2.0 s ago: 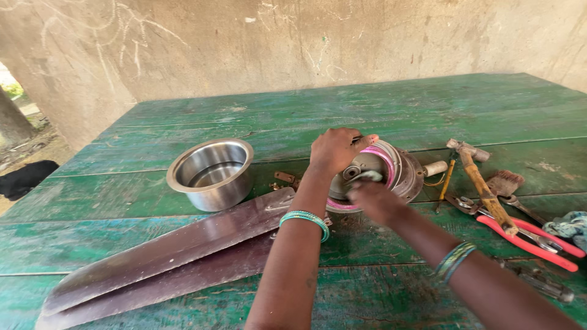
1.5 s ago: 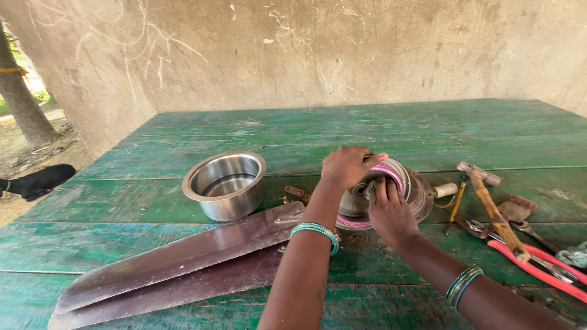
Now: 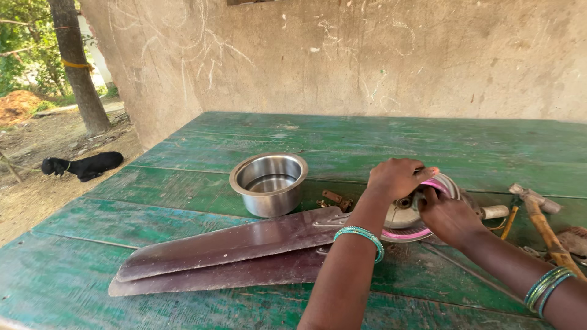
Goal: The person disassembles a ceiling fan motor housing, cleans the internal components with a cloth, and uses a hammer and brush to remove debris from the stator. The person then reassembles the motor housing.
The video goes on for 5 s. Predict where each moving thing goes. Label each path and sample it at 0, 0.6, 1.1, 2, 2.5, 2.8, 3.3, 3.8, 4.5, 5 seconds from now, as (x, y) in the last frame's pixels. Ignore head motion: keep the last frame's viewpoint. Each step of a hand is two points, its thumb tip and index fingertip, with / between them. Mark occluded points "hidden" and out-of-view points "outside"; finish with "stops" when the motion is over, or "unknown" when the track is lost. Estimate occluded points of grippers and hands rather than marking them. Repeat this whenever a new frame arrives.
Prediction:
small blue-grey cleaning rag: (420, 199) (414, 208) (391, 220) (393, 227) (394, 225) (395, 224) (435, 196) (434, 177) (446, 199) (447, 206)
left hand: (438, 172)/(422, 172) (438, 173)/(421, 174) (433, 171)/(419, 173) (435, 172)/(423, 173) (433, 172)/(419, 172) (434, 171)/(420, 173) (427, 164)/(414, 166) (437, 186)/(414, 173) (399, 189)/(411, 167) (425, 191)/(427, 182)
right hand: (434, 217)/(430, 207) (417, 222)/(420, 223) (383, 209)/(382, 210) (399, 231)/(403, 230) (417, 223)/(419, 222) (386, 215)/(386, 218) (438, 193)/(444, 202) (444, 180)/(437, 165) (446, 190)/(449, 181) (449, 198)/(456, 189)

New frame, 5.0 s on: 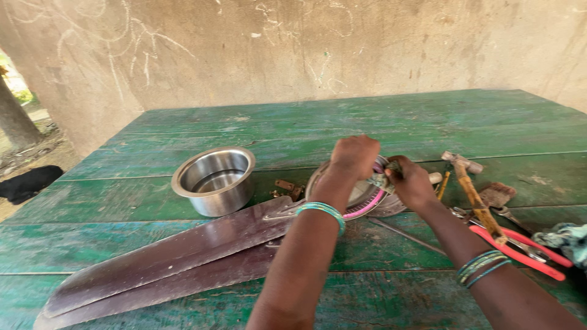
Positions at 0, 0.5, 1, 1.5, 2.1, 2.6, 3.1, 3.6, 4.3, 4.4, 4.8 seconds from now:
round fan motor cover with pink ring: (353, 186) (354, 149) (357, 157) (359, 160) (367, 157) (369, 157) (369, 157) (355, 140) (385, 141) (393, 149) (392, 178)
small blue-grey cleaning rag: (385, 178) (391, 186) (366, 124) (358, 134) (395, 134) (412, 139) (403, 137) (357, 195) (385, 139) (380, 148) (373, 188)
left hand: (363, 167)/(365, 157) (336, 132)/(339, 107) (340, 140)/(340, 118) (348, 150)/(344, 130) (349, 148)/(349, 122) (346, 150)/(345, 124) (342, 156)/(341, 130) (332, 151)/(322, 138) (355, 153)/(349, 128) (358, 157)/(353, 131) (361, 170)/(357, 143)
right hand: (386, 170)/(392, 161) (400, 180)/(401, 172) (382, 134)/(371, 121) (378, 143)/(360, 133) (406, 132)/(389, 121) (421, 143)/(411, 130) (414, 136)/(402, 125) (362, 196)/(364, 187) (386, 141)/(378, 128) (374, 148)/(366, 138) (379, 202)/(362, 168)

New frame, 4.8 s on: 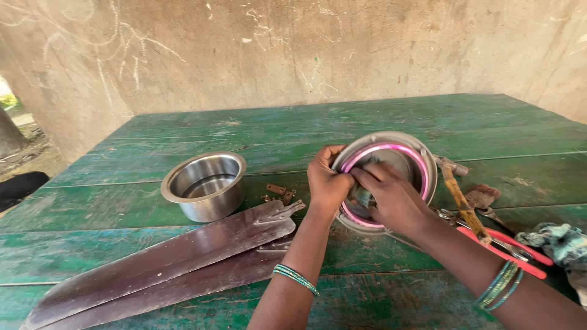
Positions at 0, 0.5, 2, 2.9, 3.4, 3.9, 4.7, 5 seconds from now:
round fan motor cover with pink ring: (383, 182) (367, 171) (301, 143) (299, 164) stops
brown motor housing with stator and shaft: (370, 198) (370, 198) (370, 198) (370, 198) (370, 198) (392, 134) (405, 107) (408, 100)
small blue-grey cleaning rag: (365, 192) (391, 134) (401, 237) (391, 235) (391, 228) (401, 183) (409, 177) (403, 176)
left hand: (353, 175)/(349, 148) (340, 166)/(333, 146) (289, 150)/(276, 153) (288, 167)/(270, 176) (319, 153)/(294, 145) (348, 162)/(335, 173) (347, 151)/(344, 150) (340, 155)/(338, 155)
right hand: (371, 206)/(354, 173) (400, 150)/(388, 137) (404, 214)/(399, 224) (393, 218)/(389, 221) (382, 219)/(391, 214) (415, 171)/(414, 167) (413, 157)/(413, 154) (408, 159)/(406, 153)

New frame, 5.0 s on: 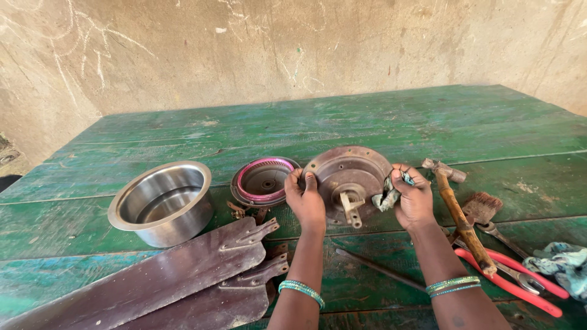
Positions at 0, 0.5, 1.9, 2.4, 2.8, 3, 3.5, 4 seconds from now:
small blue-grey cleaning rag: (388, 194) (393, 193) (339, 167) (390, 168) (365, 169) (391, 177) (386, 184) (318, 181)
left hand: (311, 172)/(309, 171) (352, 186)/(327, 165) (345, 184)/(334, 164) (359, 194)/(330, 169) (355, 194)/(332, 174) (360, 196)/(331, 181) (346, 197)/(317, 176) (334, 193)/(317, 176)
right hand: (393, 173)/(391, 166) (396, 169)/(395, 162) (349, 172)/(338, 160) (394, 172)/(385, 149) (375, 162)/(355, 138) (391, 181)/(388, 163) (385, 185)/(383, 170) (334, 183)/(309, 167)

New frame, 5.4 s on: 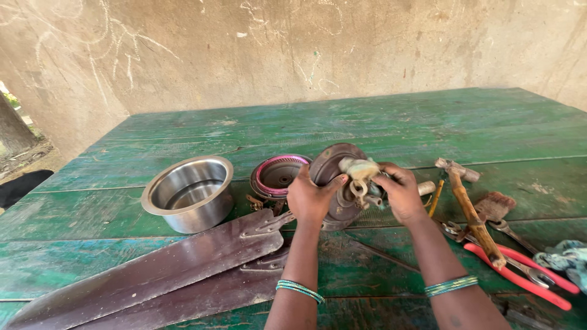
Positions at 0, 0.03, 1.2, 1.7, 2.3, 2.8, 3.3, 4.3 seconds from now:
brown motor housing with stator and shaft: (338, 186) (340, 186) (354, 182) (349, 185) (325, 189) (322, 193) (361, 183) (362, 196)
small blue-grey cleaning rag: (361, 171) (359, 172) (357, 200) (408, 171) (353, 214) (345, 241) (422, 209) (394, 211)
left hand: (345, 179)/(308, 168) (343, 176)/(310, 169) (338, 162)/(328, 164) (328, 162)/(319, 164) (308, 165)/(306, 179) (301, 172)/(301, 183) (349, 169)/(343, 152) (366, 148)/(345, 129)
right hand: (372, 173)/(366, 165) (368, 176)/(363, 168) (358, 205)/(362, 196) (417, 156)/(416, 156) (355, 204)/(356, 194) (349, 235)/(341, 227) (438, 192)/(438, 191) (403, 194)/(404, 199)

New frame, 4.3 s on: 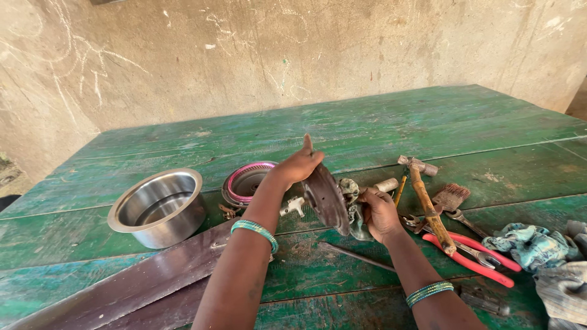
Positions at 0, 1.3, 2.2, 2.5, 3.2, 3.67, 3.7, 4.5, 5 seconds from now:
brown motor housing with stator and shaft: (325, 197) (321, 196) (315, 198) (318, 201) (310, 206) (318, 196) (318, 196) (307, 199) (311, 211)
small blue-grey cleaning rag: (355, 209) (351, 179) (351, 177) (353, 225) (332, 244) (307, 257) (309, 261) (296, 266) (305, 193)
left hand: (324, 151)/(305, 134) (327, 190)/(322, 152) (316, 191)/(307, 154) (317, 190)/(307, 156) (307, 187)/(287, 170) (312, 161)/(308, 162) (310, 161)/(309, 161) (273, 157)/(289, 166) (275, 154)/(307, 163)
right hand: (363, 193)/(363, 197) (352, 166)/(351, 158) (346, 176)/(343, 172) (349, 212)/(349, 205) (331, 239)/(333, 241) (302, 238)/(300, 232) (301, 236)/(299, 228) (291, 238)/(289, 229) (305, 170)/(307, 161)

